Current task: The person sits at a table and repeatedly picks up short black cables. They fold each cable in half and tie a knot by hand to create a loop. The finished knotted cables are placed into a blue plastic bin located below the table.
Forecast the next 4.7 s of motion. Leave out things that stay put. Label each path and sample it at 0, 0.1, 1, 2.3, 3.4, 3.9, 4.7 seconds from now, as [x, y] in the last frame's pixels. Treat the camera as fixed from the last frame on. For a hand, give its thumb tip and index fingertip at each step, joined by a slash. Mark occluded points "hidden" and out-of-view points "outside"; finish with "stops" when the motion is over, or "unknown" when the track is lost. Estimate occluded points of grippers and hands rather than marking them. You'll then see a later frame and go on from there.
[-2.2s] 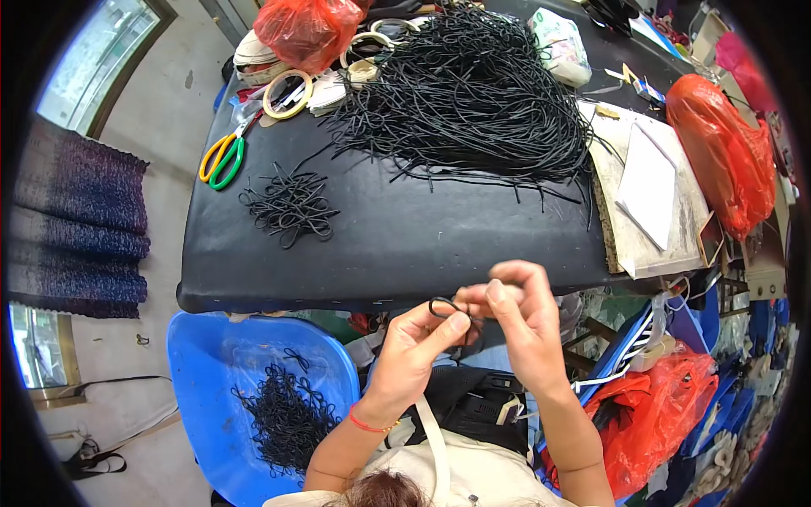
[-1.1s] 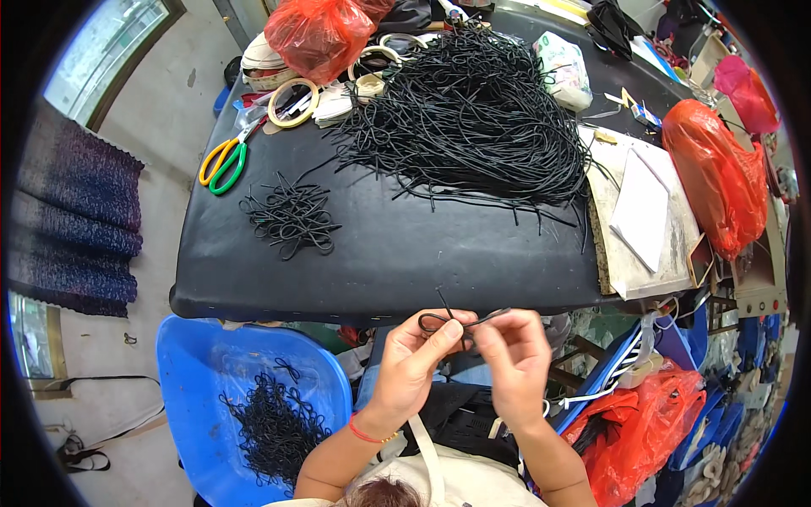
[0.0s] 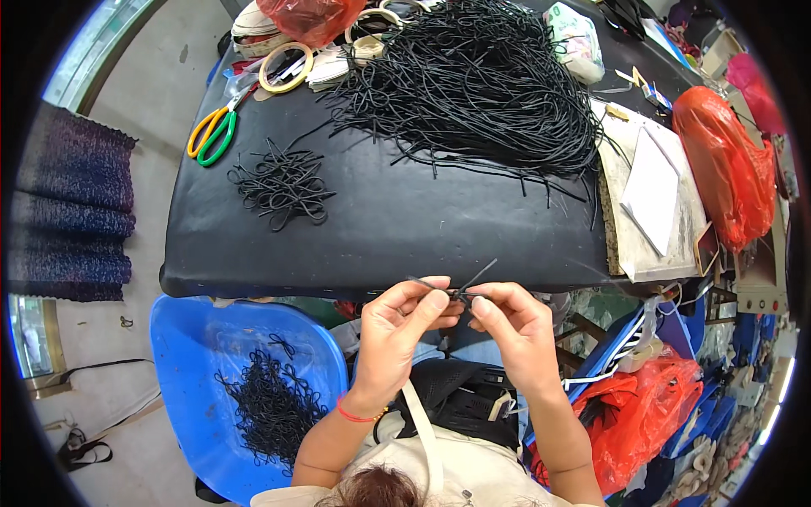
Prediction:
short black cord: hidden hidden hidden [404, 256] [425, 280] [452, 277] [447, 309]
left hand: [434, 292]/[448, 283] [421, 284]/[446, 283] [322, 220]/[300, 192] [403, 265]/[416, 262] [416, 290]/[422, 271] [430, 304]/[431, 286] [439, 320]/[439, 320]
right hand: [480, 303]/[473, 291] [488, 294]/[473, 288] [487, 175]/[486, 165] [460, 276]/[456, 261] [435, 316]/[424, 304] [435, 282]/[448, 277] [444, 289]/[453, 307]

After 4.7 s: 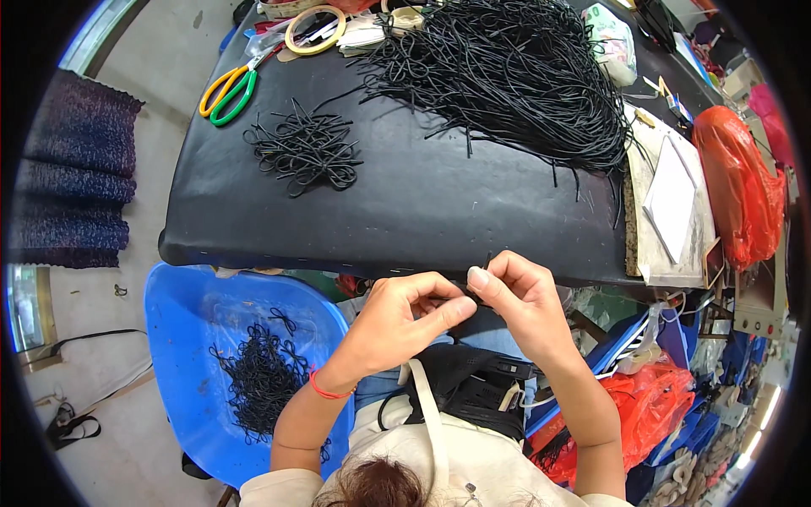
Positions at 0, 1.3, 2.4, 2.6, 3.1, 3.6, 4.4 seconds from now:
short black cord: [474, 294] [474, 285] [476, 299] [471, 290] [489, 297] [501, 315] [487, 288]
left hand: [466, 304]/[463, 305] [467, 294]/[469, 292] [464, 298]/[481, 299] [460, 290]/[477, 282] [481, 306]/[485, 309] [485, 329]/[489, 330] [470, 294]/[489, 275]
right hand: [475, 272]/[480, 292] [485, 297]/[479, 288] [502, 264]/[489, 276] [512, 253]/[488, 268] [499, 285]/[495, 296] [520, 279]/[520, 306] [519, 287]/[507, 281]

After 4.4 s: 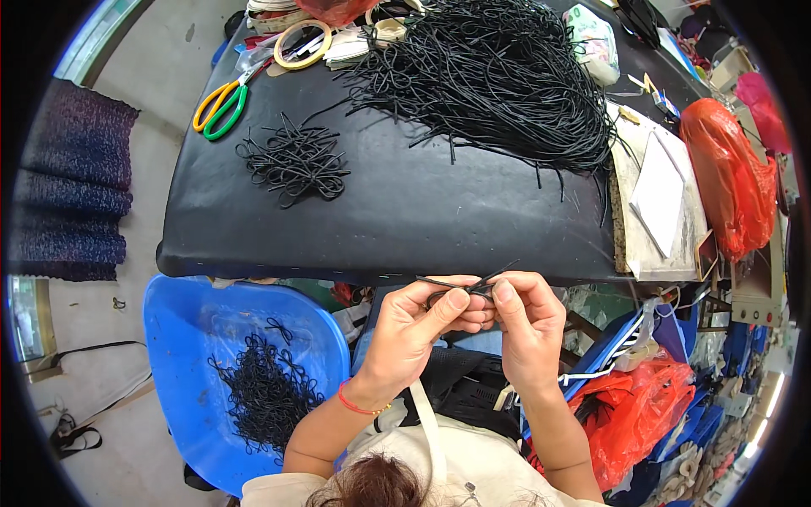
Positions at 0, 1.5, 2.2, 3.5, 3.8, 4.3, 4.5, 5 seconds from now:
short black cord: [473, 289] [462, 293] [468, 293] [414, 236] hidden hidden hidden hidden
short black cord: hidden hidden hidden hidden hidden [452, 247] [439, 268] [433, 244]
left hand: [456, 295]/[474, 276] [456, 302]/[457, 306] [461, 302]/[456, 308] [412, 244]/[416, 235] [308, 163]/[276, 145] [440, 262]/[443, 239] [423, 279]/[428, 269] [430, 256]/[437, 238]
right hand: [504, 287]/[493, 281] [472, 289]/[476, 294] [480, 297]/[481, 309] [491, 264]/[476, 260] [514, 164]/[515, 162] [469, 255]/[461, 240] [475, 259]/[473, 245] [455, 261]/[452, 244]

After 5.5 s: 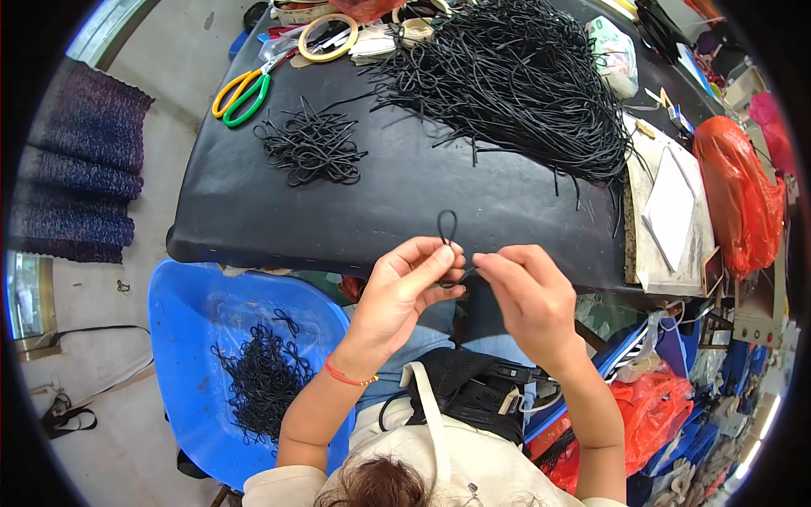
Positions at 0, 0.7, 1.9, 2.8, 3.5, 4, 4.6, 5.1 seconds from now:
short black cord: [450, 246] [478, 278] [484, 260] [482, 304] [497, 308] [483, 285] stops
left hand: [441, 251]/[454, 251] [463, 293]/[475, 275] [469, 284]/[470, 263] [480, 316]/[477, 311] [492, 324]/[493, 308] [477, 297]/[484, 293] [476, 295]/[480, 297] [432, 270]/[475, 284]
right hand: [496, 275]/[490, 255] [501, 265]/[498, 252] [477, 275]/[489, 276] [486, 283]/[493, 298] [509, 265]/[507, 291] [496, 292]/[492, 287] [504, 306]/[485, 293] [520, 273]/[490, 282]

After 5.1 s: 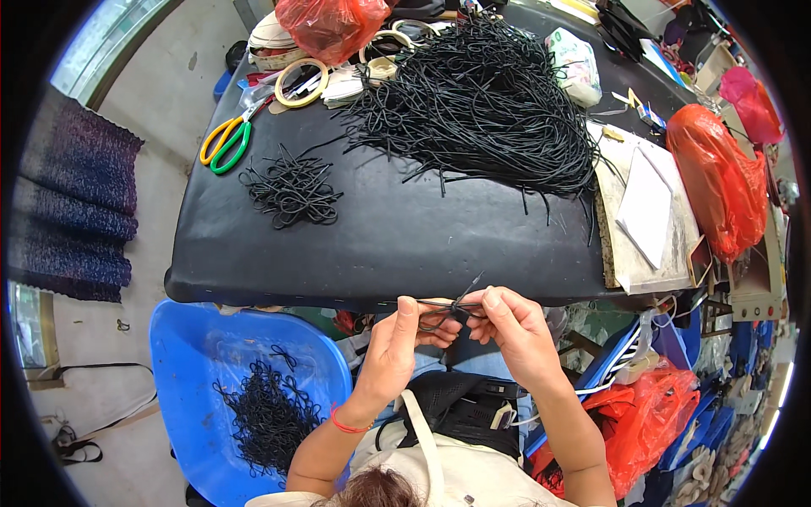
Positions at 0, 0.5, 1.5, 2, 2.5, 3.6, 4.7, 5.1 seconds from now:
short black cord: [455, 309] [376, 252] hidden hidden hidden hidden hidden hidden
short black cord: hidden hidden [446, 269] [411, 278] [421, 292] [427, 295] [424, 302] [440, 314]
left hand: [405, 297]/[451, 306] [380, 259]/[386, 258] [408, 306]/[416, 297] [409, 285]/[418, 276] [417, 297]/[427, 299] [417, 303]/[423, 287] [427, 318]/[429, 302] [442, 328]/[438, 302]
right hand: [490, 292]/[464, 303] [486, 242]/[485, 234] [480, 252]/[477, 237] [432, 293]/[424, 269] [443, 300]/[435, 282] [440, 308]/[440, 306] [428, 301]/[437, 290] [441, 281]/[445, 287]

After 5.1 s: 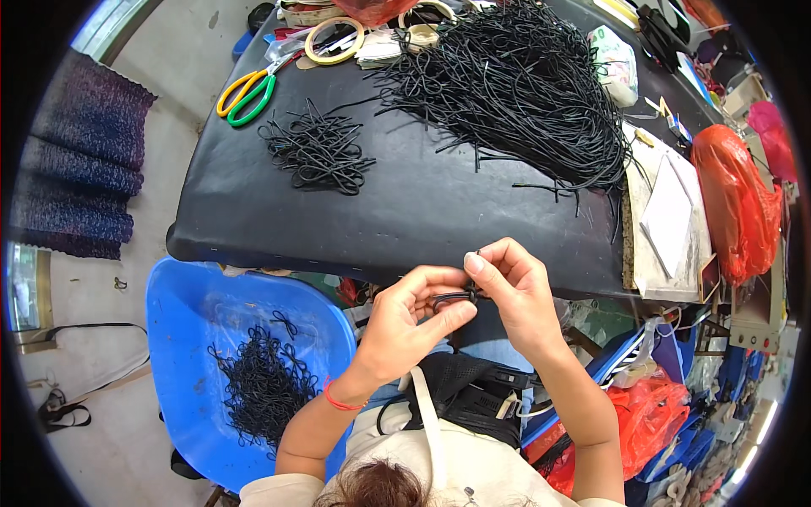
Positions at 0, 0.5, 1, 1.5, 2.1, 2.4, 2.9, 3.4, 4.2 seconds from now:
short black cord: [466, 294] [457, 303] [473, 299] [475, 287] [468, 286] [464, 283] [476, 298] [469, 277] [491, 351]
left hand: [467, 309]/[464, 280] [464, 310]/[454, 287] [472, 311]/[478, 303] [470, 302]/[473, 297] [460, 283]/[470, 273] [462, 287]/[478, 278] [467, 297]/[484, 298] [453, 280]/[467, 269] [484, 363]/[486, 353]
right hand: [473, 259]/[474, 265] [464, 284]/[469, 301] [480, 269]/[482, 292] [485, 267]/[487, 284] [485, 301]/[477, 295] [501, 281]/[499, 269] [494, 262]/[480, 280] [518, 272]/[503, 276] [505, 361]/[498, 348]

